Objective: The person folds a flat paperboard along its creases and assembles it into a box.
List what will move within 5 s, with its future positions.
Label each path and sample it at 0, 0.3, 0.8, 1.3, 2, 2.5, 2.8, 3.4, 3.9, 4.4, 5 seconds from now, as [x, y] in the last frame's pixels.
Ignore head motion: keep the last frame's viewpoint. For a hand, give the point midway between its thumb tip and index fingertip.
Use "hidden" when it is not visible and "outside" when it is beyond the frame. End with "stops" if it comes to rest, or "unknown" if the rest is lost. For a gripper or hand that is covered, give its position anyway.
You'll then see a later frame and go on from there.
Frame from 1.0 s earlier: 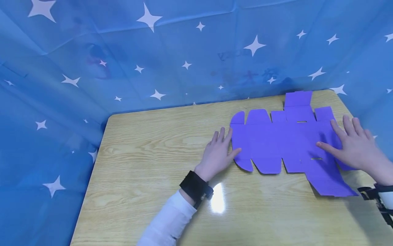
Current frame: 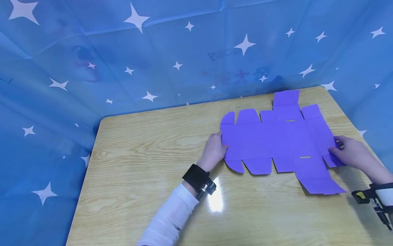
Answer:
purple paperboard box blank: [279, 139] [269, 141] [245, 143] [216, 146] [211, 149] stops
left hand: [224, 139] [215, 140] [193, 144] [165, 149] [160, 137] [165, 130] [163, 139] [164, 157] [169, 142] [175, 142] [179, 158]

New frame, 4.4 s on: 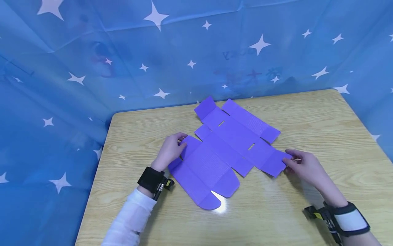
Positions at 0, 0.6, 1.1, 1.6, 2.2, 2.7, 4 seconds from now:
left hand: [186, 139] [189, 156] [190, 156] [201, 151] [202, 158] [218, 161] [227, 169]
right hand: [282, 154] [275, 126] [272, 121] [273, 129] [269, 124] [268, 122] [246, 117]

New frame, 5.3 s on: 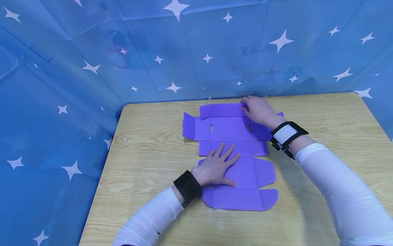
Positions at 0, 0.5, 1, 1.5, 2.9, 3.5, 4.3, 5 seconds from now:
right hand: [241, 106] [243, 107] [246, 112] [248, 119] [247, 130] unknown

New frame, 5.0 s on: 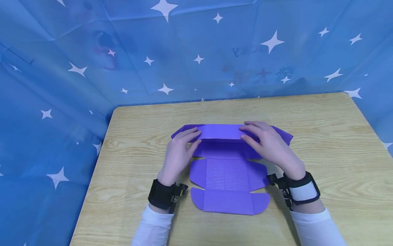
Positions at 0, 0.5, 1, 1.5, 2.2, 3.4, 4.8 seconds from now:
left hand: [200, 136] [200, 137] [203, 138] [205, 140] [205, 140] [194, 149] [203, 146]

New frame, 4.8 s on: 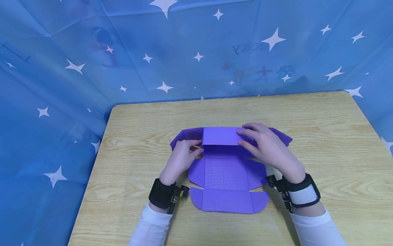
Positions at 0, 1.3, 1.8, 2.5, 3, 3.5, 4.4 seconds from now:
left hand: [203, 145] [203, 145] [201, 144] [187, 130] [181, 136] [188, 138] [194, 148]

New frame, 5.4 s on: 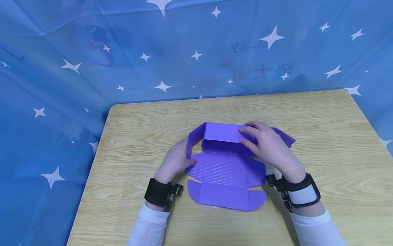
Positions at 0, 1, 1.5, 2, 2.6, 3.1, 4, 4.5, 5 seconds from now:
left hand: [195, 149] [204, 147] [206, 143] [209, 139] [209, 133] [208, 133] [206, 136] stops

